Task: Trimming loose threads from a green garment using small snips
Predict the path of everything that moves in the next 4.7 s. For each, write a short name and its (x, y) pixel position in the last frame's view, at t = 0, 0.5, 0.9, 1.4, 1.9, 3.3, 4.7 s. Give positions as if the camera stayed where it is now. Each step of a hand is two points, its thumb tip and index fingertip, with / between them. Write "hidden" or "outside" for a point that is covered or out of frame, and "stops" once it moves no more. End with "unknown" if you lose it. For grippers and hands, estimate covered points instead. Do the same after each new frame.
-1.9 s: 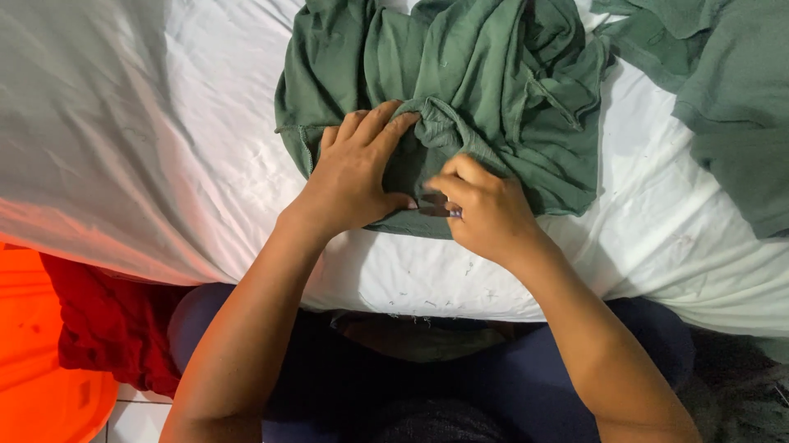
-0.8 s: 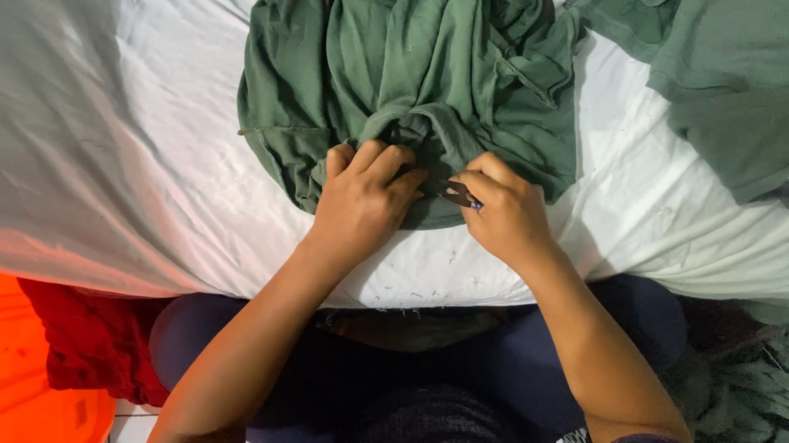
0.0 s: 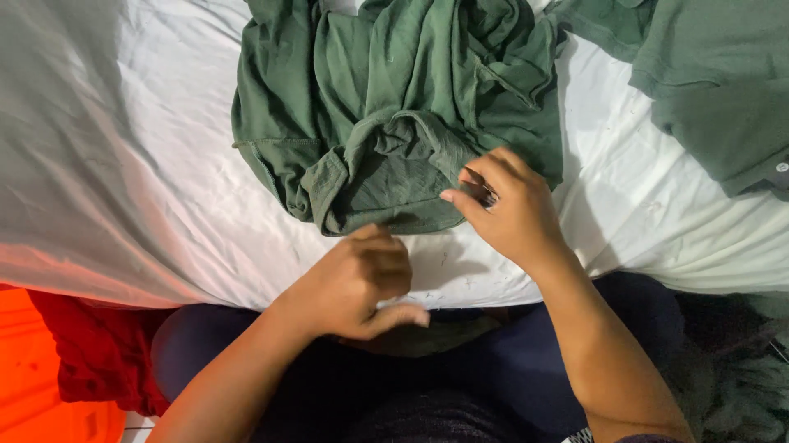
small purple-handled thread snips: (485, 194) (532, 179) (555, 173) (537, 186) (546, 168) (466, 209) (498, 167)
left hand: (431, 301)/(394, 296) (407, 228)/(403, 220) (407, 213)/(401, 220) (424, 219)/(416, 169) (389, 151)/(403, 163) (407, 172)/(399, 182) (402, 171)/(409, 171)
right hand: (451, 197)/(462, 185) (511, 155)/(512, 153) (516, 150)/(520, 163) (500, 167)/(496, 173) (504, 148)/(505, 163) (444, 183)/(439, 186) (464, 167)/(461, 170)

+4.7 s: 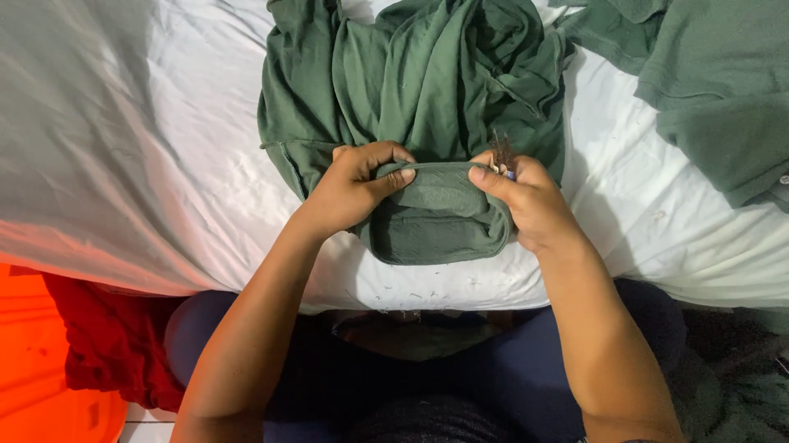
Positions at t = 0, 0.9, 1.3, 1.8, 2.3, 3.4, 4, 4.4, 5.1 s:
small purple-handled thread snips: (505, 169) (521, 161) (434, 233) (434, 204) (443, 201) (424, 237) (401, 207) (412, 208) (386, 234)
left hand: (414, 169)/(420, 168) (345, 160)/(319, 162) (329, 175)/(349, 189) (322, 200)/(314, 148) (315, 209)/(321, 152) (345, 208)/(346, 157) (357, 193)/(354, 175) (362, 183)/(366, 185) (343, 183)/(348, 189)
right hand: (473, 168)/(469, 172) (496, 143)/(501, 140) (448, 204)/(425, 197) (425, 208)/(407, 146) (419, 210)/(406, 165) (388, 215)/(389, 232) (375, 183)/(377, 192) (379, 189)/(385, 191) (388, 222)/(371, 236)

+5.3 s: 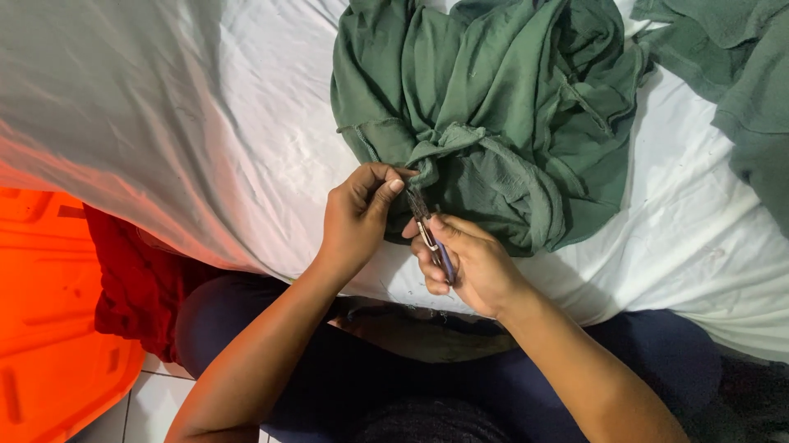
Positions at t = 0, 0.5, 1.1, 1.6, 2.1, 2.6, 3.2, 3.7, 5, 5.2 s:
small purple-handled thread snips: (429, 234) (430, 228) (430, 225) (444, 238) (436, 232) (429, 229) (437, 226) (539, 175) (566, 171) (569, 171)
left hand: (399, 177)/(403, 184) (405, 178)/(408, 189) (407, 188)/(408, 197) (398, 184)/(407, 179) (408, 187)/(410, 194) (404, 186)/(408, 197) (407, 196)/(410, 203) (414, 240)/(397, 242) (395, 111)/(403, 125) (392, 112)/(395, 105)
right hand: (434, 218)/(411, 232) (436, 209)/(413, 226) (433, 208)/(416, 226) (448, 221)/(425, 240) (443, 217)/(421, 234) (434, 213)/(415, 231) (445, 212)/(424, 228) (523, 178)/(504, 174) (501, 202)/(517, 188) (539, 176)/(552, 162)

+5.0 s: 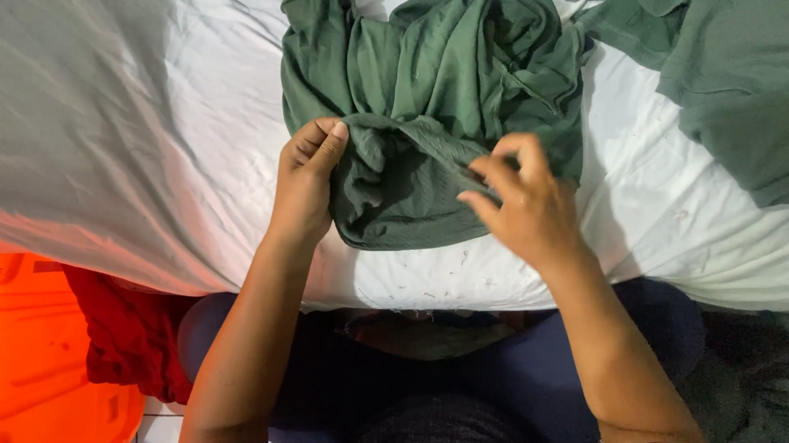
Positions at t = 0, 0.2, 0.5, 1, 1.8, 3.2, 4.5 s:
crumpled green shirt: (432, 113) (433, 110) (430, 110) (432, 110) (437, 107) (437, 102) (438, 92)
small purple-handled thread snips: (522, 156) (526, 155) (555, 137) (512, 147) (507, 129) (542, 141) (567, 117)
left hand: (344, 121)/(354, 134) (342, 123)/(344, 116) (341, 131)/(351, 123) (392, 165)/(382, 115) (399, 92)/(395, 75) (405, 202)/(400, 196) (359, 145)/(351, 139)
right hand: (464, 195)/(476, 179) (499, 164)/(507, 149) (514, 145)/(527, 135) (469, 159)/(499, 121) (476, 136)/(483, 143) (496, 153)/(507, 142) (541, 110)/(538, 120)

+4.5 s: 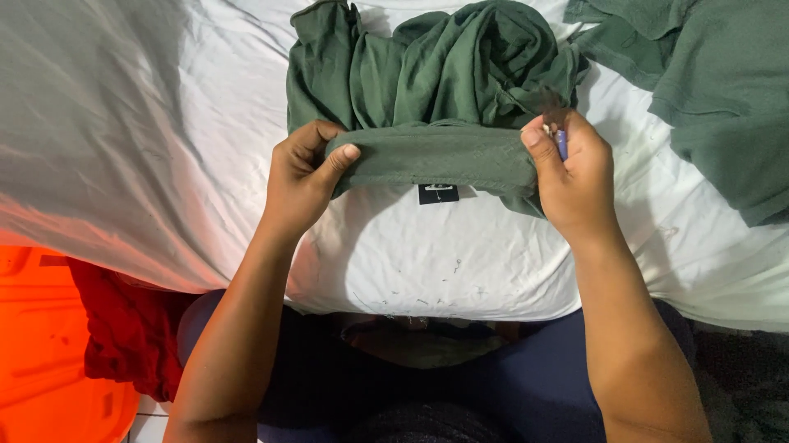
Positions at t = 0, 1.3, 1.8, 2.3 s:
crumpled green shirt: (434, 105) (431, 123) stops
small purple-handled thread snips: (556, 132) (488, 194) (448, 181) (429, 192)
left hand: (357, 152)/(350, 146) (375, 205)/(375, 143) (385, 209)/(387, 157) (390, 199)/(384, 170)
right hand: (532, 125)/(529, 134) (463, 184)/(465, 181) (442, 182)/(441, 179) (425, 189)/(427, 184)

